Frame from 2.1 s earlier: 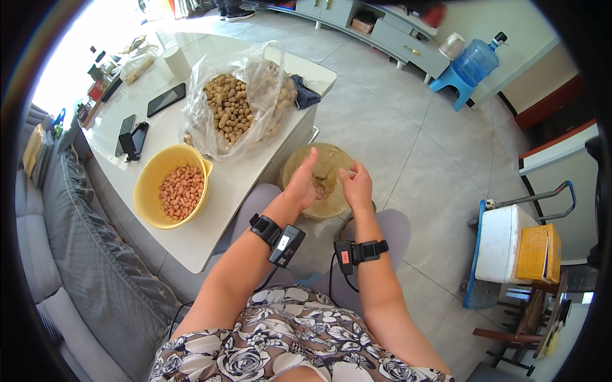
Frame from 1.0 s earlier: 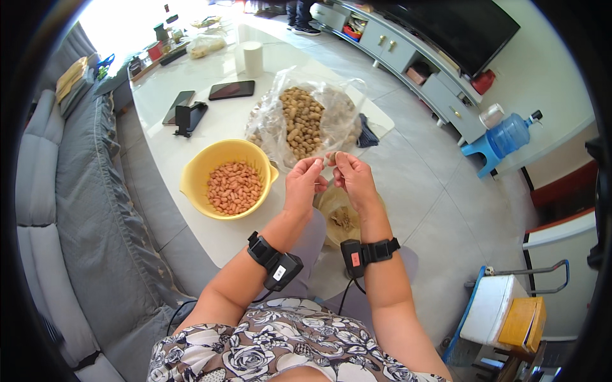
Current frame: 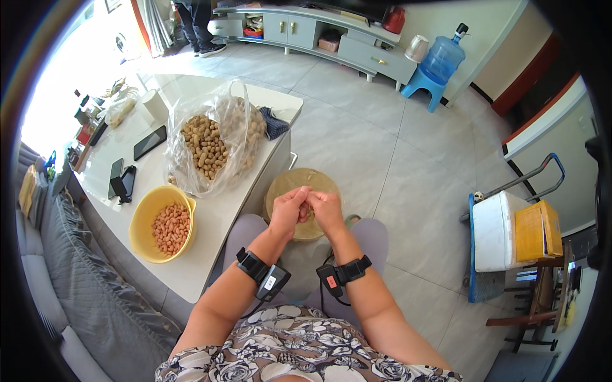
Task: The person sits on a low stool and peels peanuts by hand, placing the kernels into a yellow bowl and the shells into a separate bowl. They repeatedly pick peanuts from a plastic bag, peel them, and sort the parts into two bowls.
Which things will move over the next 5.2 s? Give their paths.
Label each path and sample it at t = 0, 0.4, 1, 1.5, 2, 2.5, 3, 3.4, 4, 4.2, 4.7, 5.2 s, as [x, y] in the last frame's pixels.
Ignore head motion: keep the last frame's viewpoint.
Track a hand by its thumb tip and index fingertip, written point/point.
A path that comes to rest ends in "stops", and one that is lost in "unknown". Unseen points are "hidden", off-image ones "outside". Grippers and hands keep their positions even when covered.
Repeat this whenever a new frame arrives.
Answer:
peanut in shell: hidden hidden hidden hidden hidden hidden hidden [215, 158] [259, 177] [285, 184] [312, 194] [319, 207]
left hand: [304, 188]/[312, 190] [305, 196]/[313, 200] [307, 192]/[310, 199] [307, 190]/[315, 194] [304, 190]/[312, 192] [288, 187]/[306, 189] [190, 198]/[194, 189] [178, 194]/[163, 185] [253, 177]/[258, 170] [273, 179]/[283, 175] [310, 191]/[317, 194] [319, 202]/[326, 209]
right hand: [305, 193]/[301, 206] [307, 200]/[303, 213] [312, 197]/[312, 201] [321, 188]/[313, 191] [314, 195]/[313, 195] [310, 199]/[308, 190] [274, 179]/[273, 169] [218, 160]/[219, 155] [268, 173]/[261, 178] [296, 180]/[290, 183] [308, 194]/[300, 193] [318, 202]/[311, 205]

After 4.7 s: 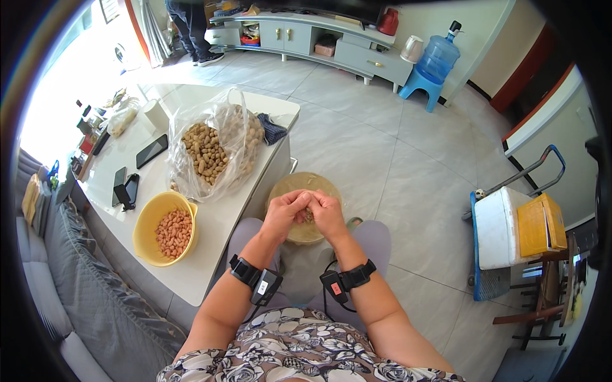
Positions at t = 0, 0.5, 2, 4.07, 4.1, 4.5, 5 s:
peanut in shell: [310, 196] [318, 209] [314, 204] [291, 205] [289, 207] hidden hidden
left hand: [308, 194]/[315, 196] [318, 204]/[325, 211] [307, 200]/[313, 198] [272, 196]/[296, 195] [272, 195]/[295, 194] [278, 194]/[299, 195] [283, 210]/[287, 193]
right hand: [307, 197]/[299, 196] [317, 205]/[310, 207] [318, 199]/[317, 203] [297, 203]/[297, 198] [294, 206]/[294, 200] [302, 198]/[301, 195] [172, 217]/[171, 209]

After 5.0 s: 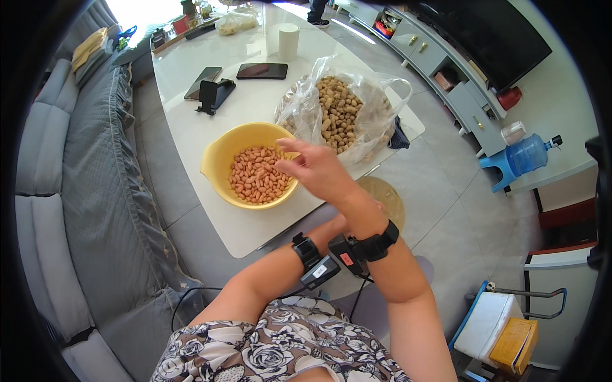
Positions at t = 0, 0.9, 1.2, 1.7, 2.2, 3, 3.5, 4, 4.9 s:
peanut in shell: hidden [372, 170] [397, 213] [399, 219] [397, 220] [395, 218] [399, 216] [393, 222] hidden
left hand: [375, 214]/[382, 201] [357, 177]/[365, 178] [398, 213]/[401, 214] [399, 218]/[402, 218] [401, 224]/[398, 209] [396, 211]/[398, 215] [394, 211]/[398, 213] [392, 206]/[398, 208] [387, 211]/[392, 206]
right hand: [283, 161]/[282, 150] [369, 173]/[370, 164] [396, 213]/[393, 210] [401, 220]/[399, 217] [397, 223]/[399, 216] [396, 223]/[391, 218] [402, 221]/[395, 219] [400, 229]/[404, 219] [400, 220]/[413, 210]

